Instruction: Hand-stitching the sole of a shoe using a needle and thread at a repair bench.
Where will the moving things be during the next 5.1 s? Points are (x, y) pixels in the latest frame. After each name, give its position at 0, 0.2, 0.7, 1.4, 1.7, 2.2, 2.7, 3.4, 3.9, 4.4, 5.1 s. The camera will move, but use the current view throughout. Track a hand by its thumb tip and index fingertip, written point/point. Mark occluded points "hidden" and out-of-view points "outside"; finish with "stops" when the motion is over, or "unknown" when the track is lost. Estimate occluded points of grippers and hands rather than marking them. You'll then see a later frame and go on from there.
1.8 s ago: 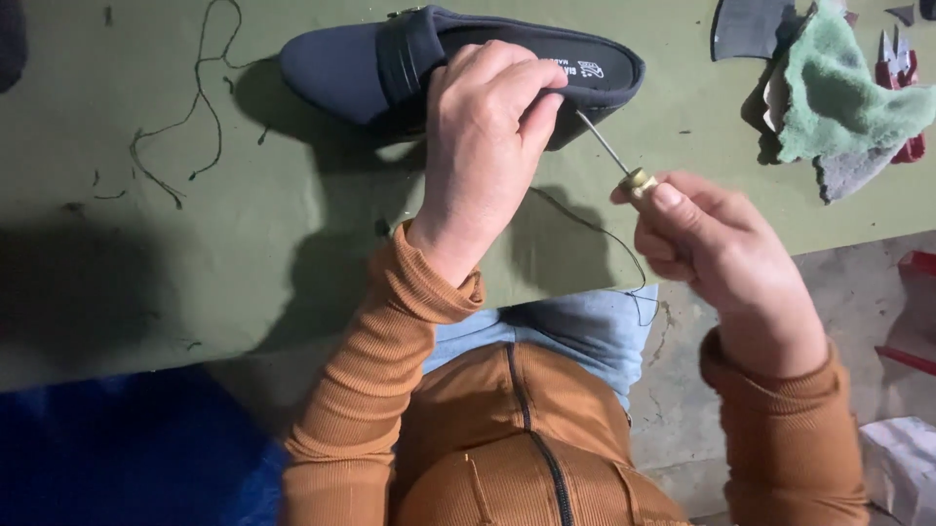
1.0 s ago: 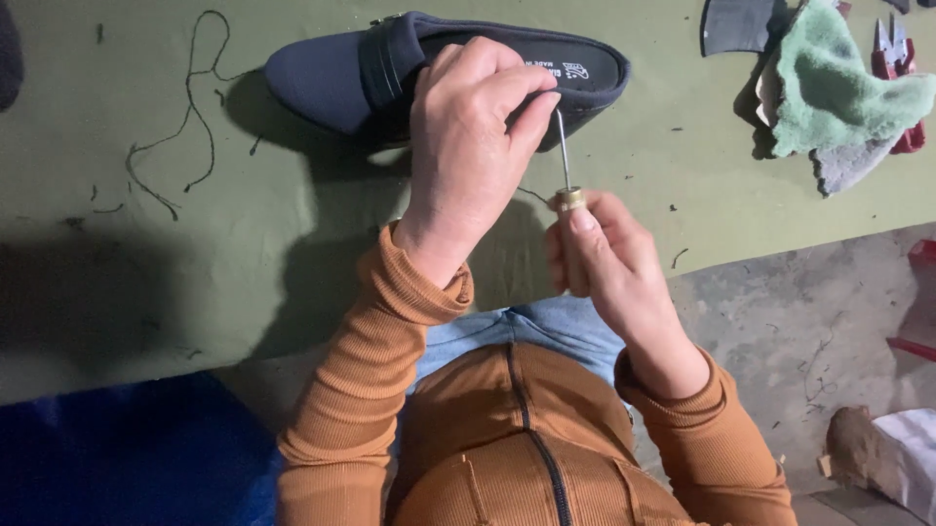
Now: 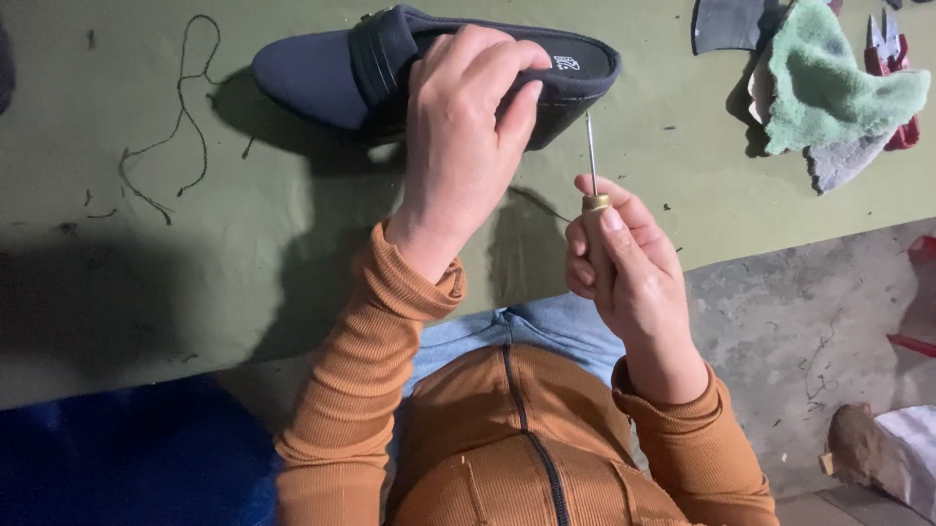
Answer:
wooden-handled stitching awl: (597, 209) (596, 204) (598, 207) (583, 212) (585, 204) (578, 195) (579, 191) (579, 189) (579, 175) stops
left hand: (528, 86)/(541, 65) (555, 129)/(549, 110) (541, 106)/(540, 125) (516, 97)/(523, 124) (513, 92)/(508, 108) (513, 87)/(531, 72) (517, 82)/(537, 73) (513, 70)/(532, 67) (518, 64)/(536, 58) (540, 88)/(533, 70) (543, 89)/(552, 87)
right hand: (608, 212)/(580, 183) (606, 207)/(581, 178) (609, 213)/(584, 181) (590, 220)/(572, 184) (588, 216)/(576, 179) (579, 203)/(570, 168) (580, 198)/(569, 167) (580, 199)/(574, 163) (575, 183)/(578, 147) (574, 185)/(579, 147) (587, 185)/(566, 152)

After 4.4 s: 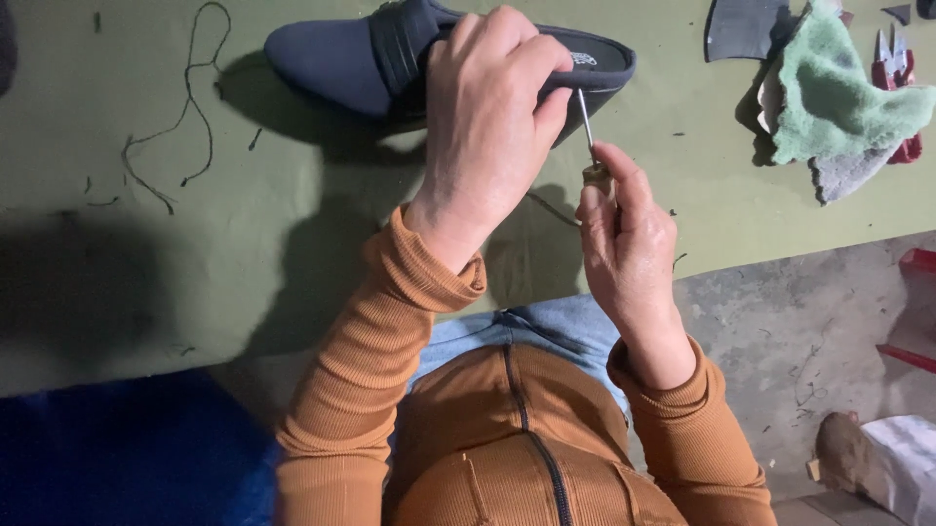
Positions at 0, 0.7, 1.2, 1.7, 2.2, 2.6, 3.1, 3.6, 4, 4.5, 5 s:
navy blue slip-on shoe: (446, 64) (467, 67) (472, 76) (461, 96) (449, 116) (448, 117) (449, 92) (448, 78) (449, 80) (450, 74) (457, 80)
wooden-handled stitching awl: (598, 180) (602, 186) (596, 182) (595, 195) (581, 219) (577, 226) (586, 193) (591, 196) (589, 180) (598, 194) (677, 193)
left hand: (564, 91)/(559, 72) (568, 91)/(579, 90) (578, 83)/(580, 90) (554, 101)/(569, 111) (547, 142)/(547, 149) (543, 154)/(545, 161) (537, 98)/(552, 115) (539, 68)/(555, 74) (535, 73)/(557, 71) (542, 73)/(564, 63) (553, 103)/(563, 93)
right hand: (592, 189)/(598, 151) (607, 190)/(586, 156) (595, 192)/(589, 149) (610, 197)/(580, 163) (572, 229)/(581, 188) (572, 239)/(580, 198) (577, 204)/(582, 163) (591, 204)/(584, 161) (588, 185)/(582, 145) (598, 201)/(591, 161) (669, 199)/(679, 160)

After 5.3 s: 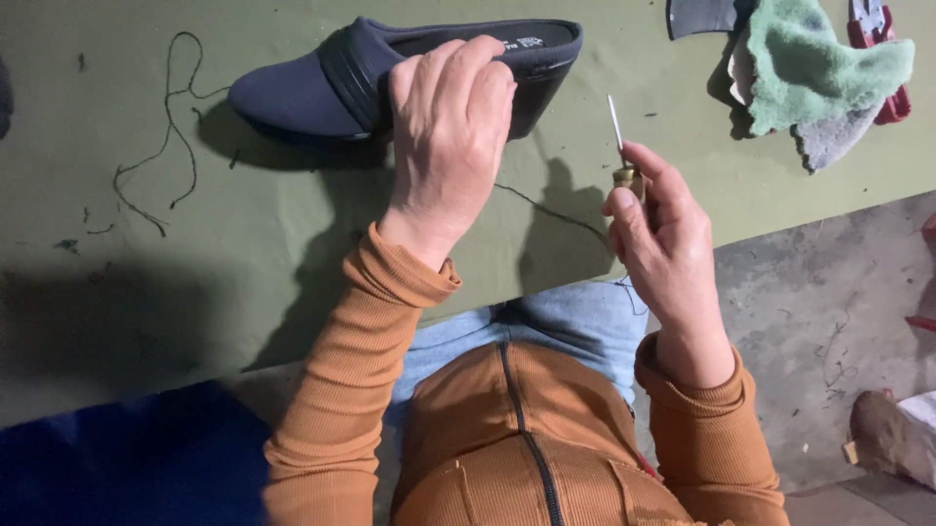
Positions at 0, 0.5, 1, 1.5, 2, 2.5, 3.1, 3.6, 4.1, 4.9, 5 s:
navy blue slip-on shoe: (404, 80) (408, 85) (403, 76) (402, 82) (397, 81) (393, 77) (394, 73) (396, 76) (401, 94) (407, 142) (406, 143)
wooden-handled stitching awl: (627, 181) (597, 181) (594, 185) (577, 181) (561, 165) (555, 155) (557, 157) (558, 159) (630, 175) (636, 79) (633, 73)
left hand: (496, 65)/(498, 88) (524, 87)/(515, 71) (508, 84)/(506, 100) (492, 80)/(493, 114) (483, 81)/(487, 102) (489, 63)/(488, 81) (487, 54)/(484, 80) (478, 70)/(483, 88) (477, 86)/(485, 101) (477, 164)/(490, 170) (472, 167)/(487, 168)
right hand: (622, 190)/(621, 151) (594, 192)/(589, 145) (591, 199)/(585, 153) (576, 196)/(571, 150) (561, 181)/(556, 132) (555, 173)/(554, 121) (557, 175)/(555, 126) (560, 179)/(556, 127) (620, 192)/(627, 142) (642, 85)/(632, 44) (656, 77)/(631, 37)

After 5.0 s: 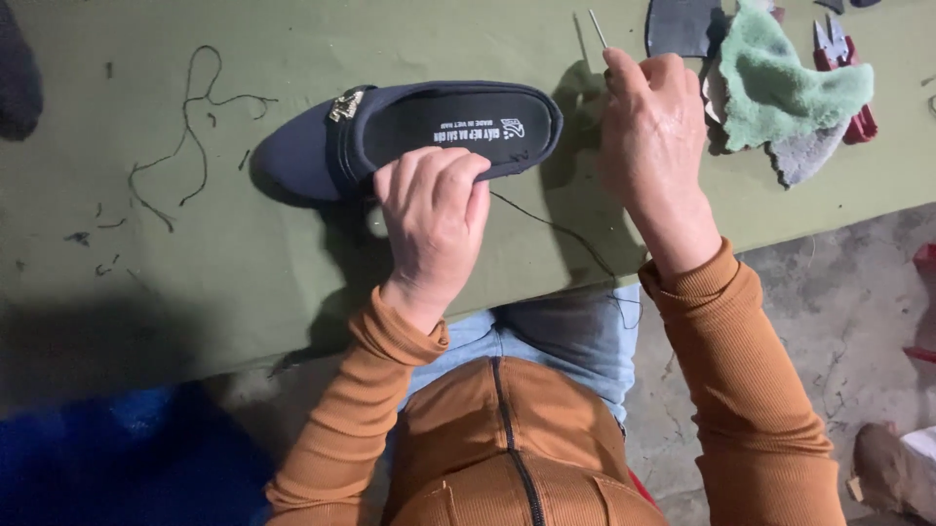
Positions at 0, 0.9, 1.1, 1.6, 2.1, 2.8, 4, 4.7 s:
navy blue slip-on shoe: (408, 140) (413, 143) (411, 147) (403, 145) (389, 132) (424, 106) hidden (455, 27)
wooden-handled stitching awl: (619, 88) (602, 158) (618, 165) (606, 159) (601, 82) (626, 65) stops
left hand: (468, 166)/(482, 164) (532, 171)/(533, 153) (512, 176)/(527, 166) (508, 179)/(518, 181) (345, 169)/(327, 159) (361, 118)/(349, 90) unknown
right hand: (640, 93)/(616, 57) (592, 166)/(611, 128) (605, 177)/(627, 137) (597, 173)/(616, 133) (607, 97)/(609, 59) (566, 114)/(563, 87) (587, 162)/(594, 127) (529, 166)/(533, 114)

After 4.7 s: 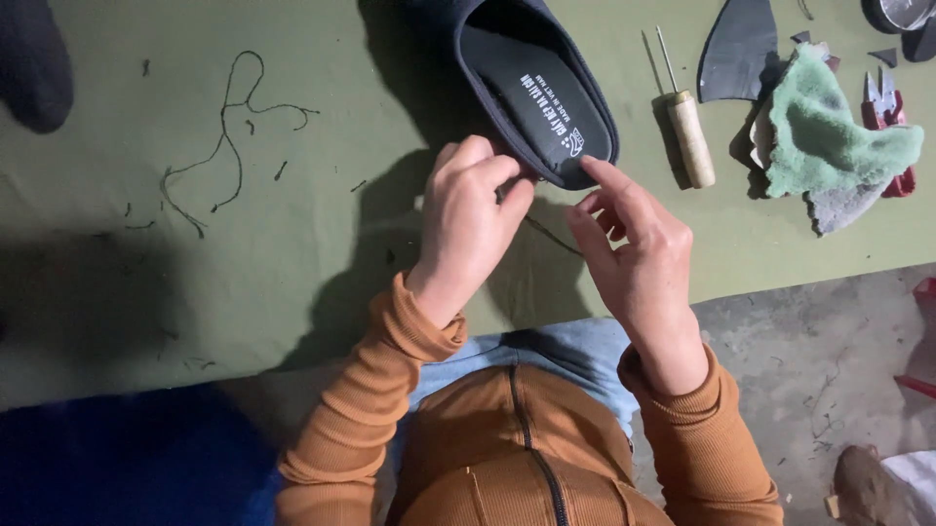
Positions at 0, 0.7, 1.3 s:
navy blue slip-on shoe: (524, 70) (515, 79) (553, 105)
left hand: (523, 180)/(517, 174) (519, 138)/(515, 149) (539, 166)/(537, 173)
right hand: (576, 206)/(589, 158) (608, 143)/(610, 114) (637, 186)/(637, 152)

